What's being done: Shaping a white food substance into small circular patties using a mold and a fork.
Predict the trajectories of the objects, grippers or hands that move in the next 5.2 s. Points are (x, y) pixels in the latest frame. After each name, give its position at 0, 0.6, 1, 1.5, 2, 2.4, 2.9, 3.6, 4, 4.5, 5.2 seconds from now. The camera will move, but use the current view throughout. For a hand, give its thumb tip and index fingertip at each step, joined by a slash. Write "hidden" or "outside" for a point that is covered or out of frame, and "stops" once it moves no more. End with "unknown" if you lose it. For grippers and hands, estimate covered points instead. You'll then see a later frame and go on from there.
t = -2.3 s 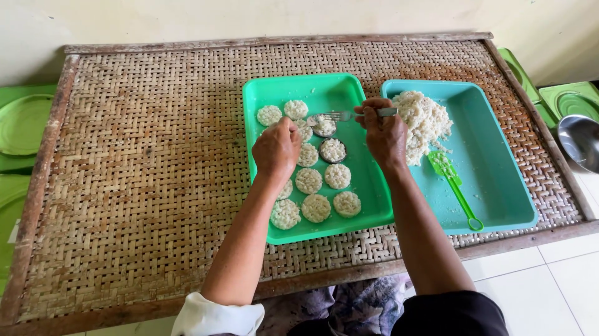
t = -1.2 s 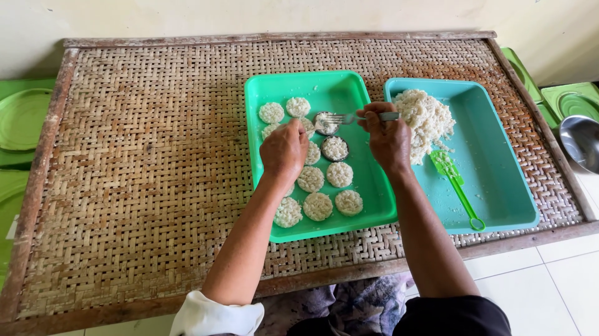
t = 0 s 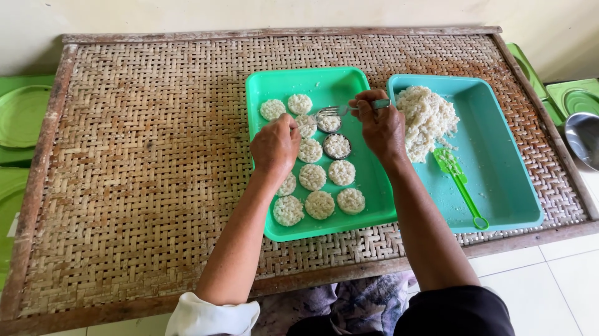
larger metal fork: (352, 108) (364, 117) (368, 114) (349, 111) (344, 121) (305, 137) (277, 140) (268, 142) (269, 140) (270, 142) (274, 142)
smaller metal fork: (308, 119) (313, 129) (309, 123) (302, 123) (321, 125) (315, 112) (286, 115) (277, 114) (280, 114) (281, 116) (288, 115)
metal ring mold: (336, 146) (336, 146) (336, 146) (336, 146) (336, 146) (333, 144) (330, 143) (334, 87) (329, 89) stops
left hand: (294, 132)/(293, 132) (303, 135)/(302, 137) (297, 132)/(296, 133) (291, 132)/(289, 132) (317, 132)/(319, 135) (311, 126)/(311, 134) (279, 135)/(287, 135) (270, 135)/(278, 141) (271, 136)/(279, 139) (272, 137)/(280, 139) (277, 136)/(282, 135)
right hand: (361, 102)/(357, 100) (371, 112)/(367, 110) (377, 110)/(373, 107) (358, 105)/(355, 103) (342, 128)/(338, 127) (330, 157)/(320, 140) (322, 152)/(335, 131) (323, 100)/(340, 80) (321, 93)/(335, 83) (333, 88)/(330, 82) (343, 89)/(336, 80)

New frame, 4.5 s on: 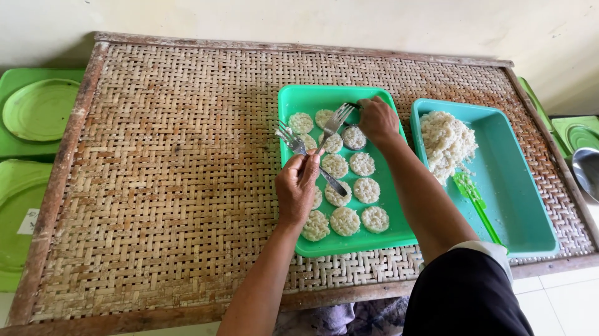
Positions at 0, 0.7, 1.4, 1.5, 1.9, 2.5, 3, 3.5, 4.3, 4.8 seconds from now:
larger metal fork: (312, 160) (314, 161) (322, 163) (325, 164) (328, 163) (330, 162) (329, 162) (329, 161) (324, 123) (320, 119)
smaller metal fork: (326, 135) (331, 135) (336, 139) (340, 140) (343, 142) (344, 142) (343, 142) (343, 142) (337, 105) (327, 107)
green plastic spatula: (479, 207) (479, 207) (479, 207) (480, 207) (483, 207) (472, 213) (471, 203) (480, 193) (416, 120) (381, 112)
left hand: (315, 155)/(320, 157) (319, 155)/(321, 154) (328, 158)/(330, 157) (331, 160)/(333, 159) (334, 158)/(337, 157) (335, 159)/(339, 159) (335, 159)/(338, 156) (334, 160)/(337, 157) (331, 115)/(325, 128) (319, 114)/(319, 120)
right hand: (360, 110)/(357, 104) (369, 112)/(363, 103) (396, 129)/(388, 120) (449, 150)/(446, 140) (482, 231)/(492, 219) (484, 232)/(484, 224) (477, 214)/(479, 207) (484, 205)/(488, 196) (434, 138)/(434, 124) (402, 121)/(401, 112)

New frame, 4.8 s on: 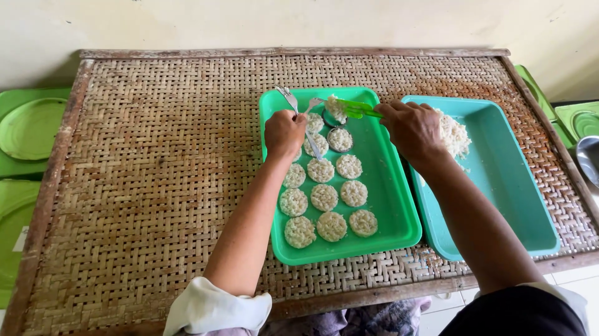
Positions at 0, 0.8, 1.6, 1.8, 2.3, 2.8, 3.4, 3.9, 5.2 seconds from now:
larger metal fork: (301, 123) (313, 125) (318, 130) (312, 128) (330, 129) (375, 71) (379, 88) (382, 105) (371, 106)
smaller metal fork: (307, 110) (321, 114) (326, 123) (324, 115) (341, 108) (327, 108) (316, 114) (328, 119) (331, 120)
green plastic spatula: (363, 111) (367, 114) (382, 104) (461, 115) (459, 167) stops
left hand: (300, 119)/(301, 124) (319, 122)/(318, 127) (324, 131)/(322, 135) (317, 123)/(314, 136) (336, 123)/(334, 126) (322, 122)/(321, 124) (307, 125)/(307, 124) (321, 127)/(321, 124) (325, 127)/(324, 126)
right hand: (383, 119)/(381, 110) (384, 122)/(382, 119) (401, 115)/(396, 108) (469, 135)/(476, 119) (399, 162)/(392, 141) (389, 96)/(384, 86) (399, 95)/(407, 97) (403, 95)/(405, 90) (382, 102)/(382, 99)

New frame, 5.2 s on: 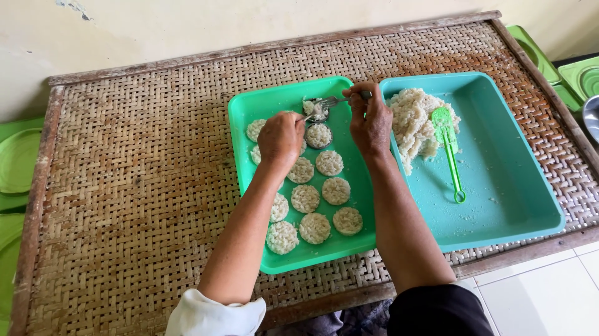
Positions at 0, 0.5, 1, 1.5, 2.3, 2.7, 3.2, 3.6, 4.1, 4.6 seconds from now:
smaller metal fork: (308, 117) (306, 119) (286, 109) (298, 112) (290, 113) (296, 113) (297, 112) (299, 115) (300, 110) (293, 110)
left hand: (303, 126)/(302, 124) (302, 126)/(302, 125) (276, 125)/(278, 121) (290, 125)/(291, 123) (281, 126)/(282, 125) (288, 125)/(288, 123) (289, 126)/(289, 125) (291, 128)/(291, 129) (293, 122)/(293, 120) (283, 123)/(284, 121)

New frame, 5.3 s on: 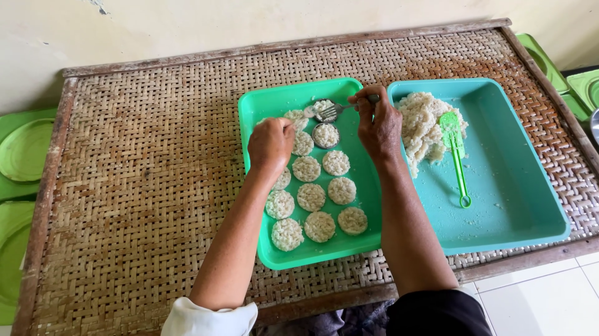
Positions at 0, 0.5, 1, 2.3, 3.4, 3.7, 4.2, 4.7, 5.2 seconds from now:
larger metal fork: (347, 106) (351, 108) (361, 97) (359, 100) (349, 101) (351, 100) (360, 104) (347, 105) (361, 97)
right hand: (361, 99)/(358, 99) (365, 99)/(361, 99) (374, 92)/(371, 90) (375, 93)/(372, 93) (362, 98)/(359, 96) (365, 97)/(361, 95) (375, 97)/(371, 96) (362, 98)/(358, 97) (379, 93)/(376, 91)

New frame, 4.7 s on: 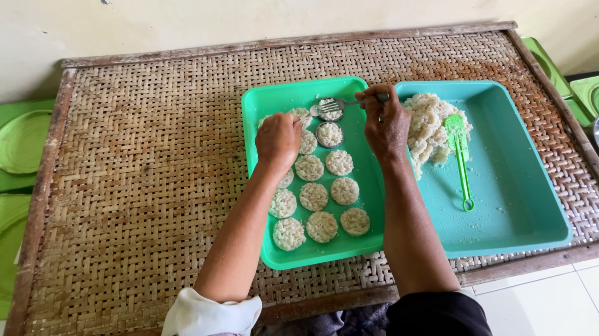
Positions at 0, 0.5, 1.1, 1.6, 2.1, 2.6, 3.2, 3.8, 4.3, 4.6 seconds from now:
larger metal fork: (354, 103) (368, 95) (374, 103) (353, 121) (341, 121) (354, 135) (298, 157) (254, 173) stops
smaller metal fork: (309, 115) (312, 115) (313, 122) (306, 136) (311, 134) (309, 146) (318, 138) (265, 153) (269, 157) (267, 158)
left hand: (299, 127)/(299, 130) (303, 127)/(304, 127) (304, 134)/(304, 133) (294, 148)/(296, 149) (300, 144)/(301, 149) (300, 158)/(300, 163) (286, 147)/(301, 164) (257, 169)/(268, 172) stops
right hand: (369, 96)/(365, 95) (387, 91)/(383, 89) (395, 93)/(391, 90) (371, 105)/(368, 101) (354, 112)/(349, 112) (369, 130)/(364, 130) (302, 189)/(295, 191) (321, 112)/(328, 92) (313, 110)/(325, 90) (316, 104)/(325, 89)

